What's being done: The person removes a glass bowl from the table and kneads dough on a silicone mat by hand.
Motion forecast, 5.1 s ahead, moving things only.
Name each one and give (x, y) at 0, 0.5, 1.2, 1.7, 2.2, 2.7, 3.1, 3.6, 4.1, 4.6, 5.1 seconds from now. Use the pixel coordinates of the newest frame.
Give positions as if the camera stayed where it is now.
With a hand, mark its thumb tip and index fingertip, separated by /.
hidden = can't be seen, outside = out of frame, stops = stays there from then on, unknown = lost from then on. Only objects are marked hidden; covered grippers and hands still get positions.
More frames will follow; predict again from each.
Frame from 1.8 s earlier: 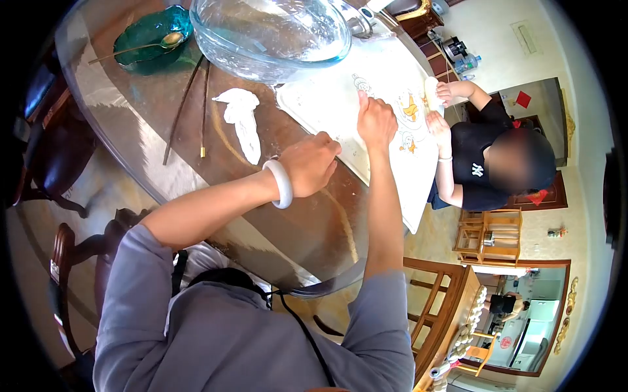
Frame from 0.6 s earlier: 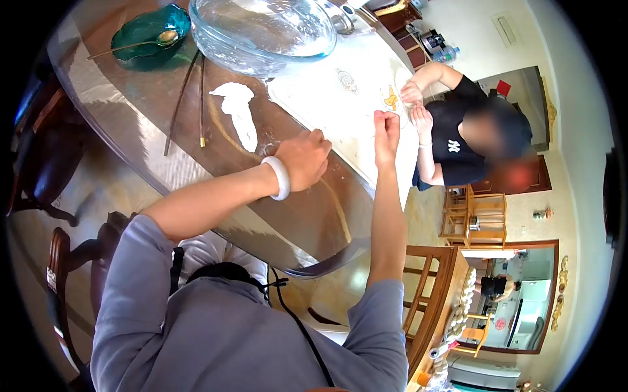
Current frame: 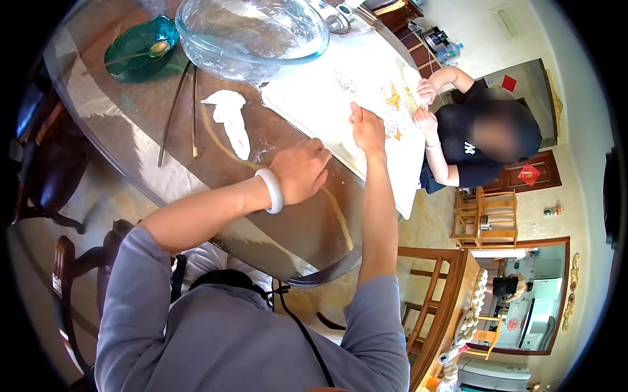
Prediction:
white dough ball: (356, 139) (363, 148) (360, 135) (357, 146) (369, 152) (364, 144) (373, 148) (358, 142) (355, 137) (354, 139) (362, 145)
left hand: (322, 172)/(325, 158) (320, 168)/(322, 155) (320, 170)/(323, 156) (322, 180)/(325, 167) (323, 178)/(327, 163) (327, 180)/(330, 167) (378, 161)/(376, 140) (368, 143)/(360, 132) (356, 145)/(354, 127) (351, 145)/(348, 118) (340, 185)/(344, 154)
right hand: (354, 105)/(353, 119) (383, 114)/(368, 133) (374, 97)/(365, 117) (354, 115)/(360, 123) (381, 112)/(374, 130) (363, 116)/(368, 131) (409, 134)/(384, 130) (371, 130)/(372, 121) (367, 133)/(372, 124) (363, 137)/(372, 128) (368, 141)/(375, 136)

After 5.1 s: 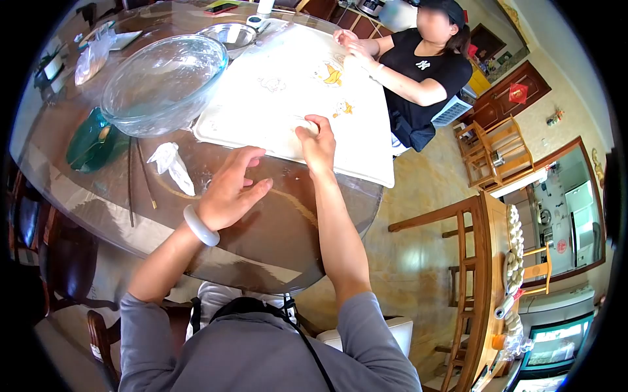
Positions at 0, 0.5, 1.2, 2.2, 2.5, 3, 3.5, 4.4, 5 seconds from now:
white dough ball: (298, 135) (291, 138) (282, 147) (269, 136) (291, 124) (280, 140) (282, 126) (299, 134) (300, 136)
left hand: (268, 183)/(263, 153) (251, 179)/(252, 155) (257, 188)/(260, 169) (264, 198)/(265, 178) (264, 199)/(266, 178) (263, 200)/(265, 179) (261, 195)/(264, 175) (262, 199)/(265, 181) (264, 199)/(268, 183)
right hand: (300, 129)/(308, 120) (288, 104)/(299, 115) (267, 120)/(282, 127) (260, 117)/(267, 117) (275, 94)/(288, 108) (277, 112)/(286, 124) (276, 102)/(278, 108) (284, 115)/(299, 116) (286, 102)/(295, 115)

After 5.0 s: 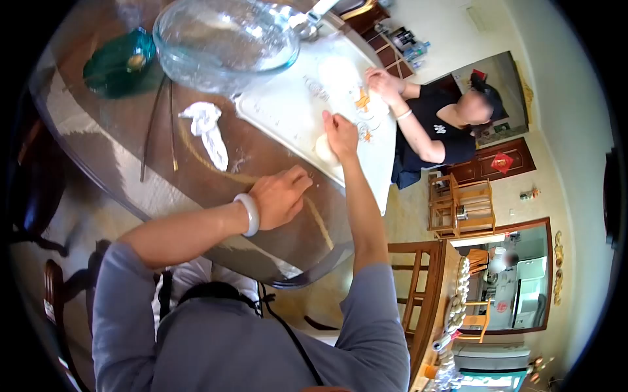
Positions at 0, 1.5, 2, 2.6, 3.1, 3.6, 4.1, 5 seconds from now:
white dough ball: (329, 148) (320, 138) (329, 135) (328, 110) (332, 150) (338, 136) (336, 143) (327, 148)
right hand: (331, 114)/(330, 127) (315, 108)/(323, 114) (328, 107)/(327, 121) (330, 99)/(335, 111) (337, 131)/(344, 137) (346, 110)/(351, 120) (339, 110)/(340, 122) (335, 124)/(339, 134)

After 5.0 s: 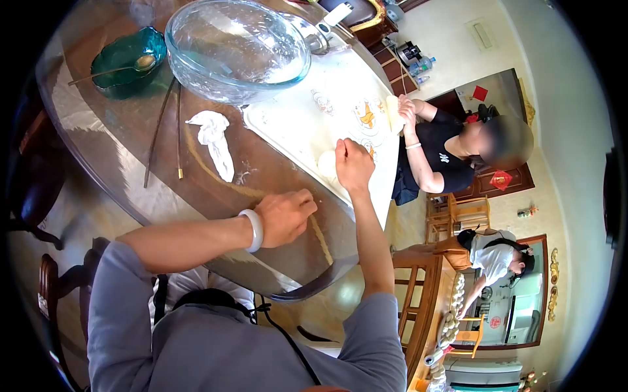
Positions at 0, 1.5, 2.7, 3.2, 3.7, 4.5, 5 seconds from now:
white dough ball: (332, 165) (344, 160) (348, 183) (349, 175) (343, 180) (342, 177) (344, 168)
left hand: (303, 220)/(312, 209) (302, 220)/(311, 209) (359, 159)/(356, 150) (363, 153)/(361, 147) (360, 157)/(357, 153) (360, 154)/(353, 148) (353, 150)/(349, 144)
right hand: (341, 141)/(345, 151) (360, 135)/(362, 146) (367, 158)/(364, 163) (368, 157)/(364, 162) (363, 162)/(367, 163) (359, 157)/(360, 153) (363, 147)/(362, 148)

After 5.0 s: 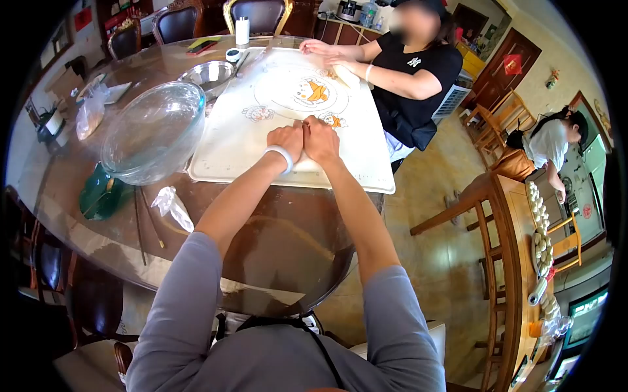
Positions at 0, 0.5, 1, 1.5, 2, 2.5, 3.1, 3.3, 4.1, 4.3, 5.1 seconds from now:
white dough ball: (303, 157) (310, 172) (314, 158) (311, 161) (306, 160) (296, 156) (306, 166) (304, 167) (299, 166) (299, 161) (290, 157)
left hand: (298, 135)/(294, 133) (310, 144)/(305, 143) (310, 131)/(303, 138) (309, 136)/(303, 138) (303, 129)/(297, 130) (294, 131)/(286, 126) (308, 133)/(303, 134) (305, 140)/(300, 137) (308, 135)/(299, 139) (295, 129)/(291, 137) (293, 122)/(286, 123)
right hand: (307, 126)/(308, 127) (315, 140)/(318, 139) (321, 131)/(320, 130) (315, 132)/(318, 132) (323, 128)/(324, 132) (299, 129)/(304, 128) (313, 130)/(316, 133) (308, 137)/(314, 135) (317, 136)/(324, 144) (310, 117)/(320, 119) (297, 125)/(297, 132)

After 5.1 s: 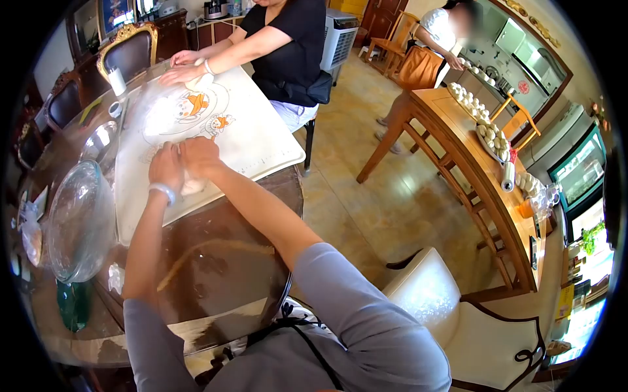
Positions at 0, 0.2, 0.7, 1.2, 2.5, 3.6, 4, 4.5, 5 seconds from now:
white dough ball: (191, 178) (181, 188) (182, 176) (180, 192) (181, 178) (183, 169) (198, 177) (197, 175) (194, 170)
left hand: (177, 146)/(174, 150) (163, 152)/(165, 161) (172, 161)/(170, 163) (162, 160)/(163, 176) (166, 157)/(163, 153) (169, 149)/(166, 150) (187, 156)/(178, 162) (185, 151)/(182, 156) (178, 144)/(178, 158)
right hand: (183, 146)/(188, 152) (173, 156)/(177, 161) (177, 159)/(180, 151) (169, 164)/(178, 167) (174, 154)/(174, 151) (176, 147)/(178, 143) (191, 146)/(199, 152) (190, 149)/(194, 145) (186, 139)/(194, 140)

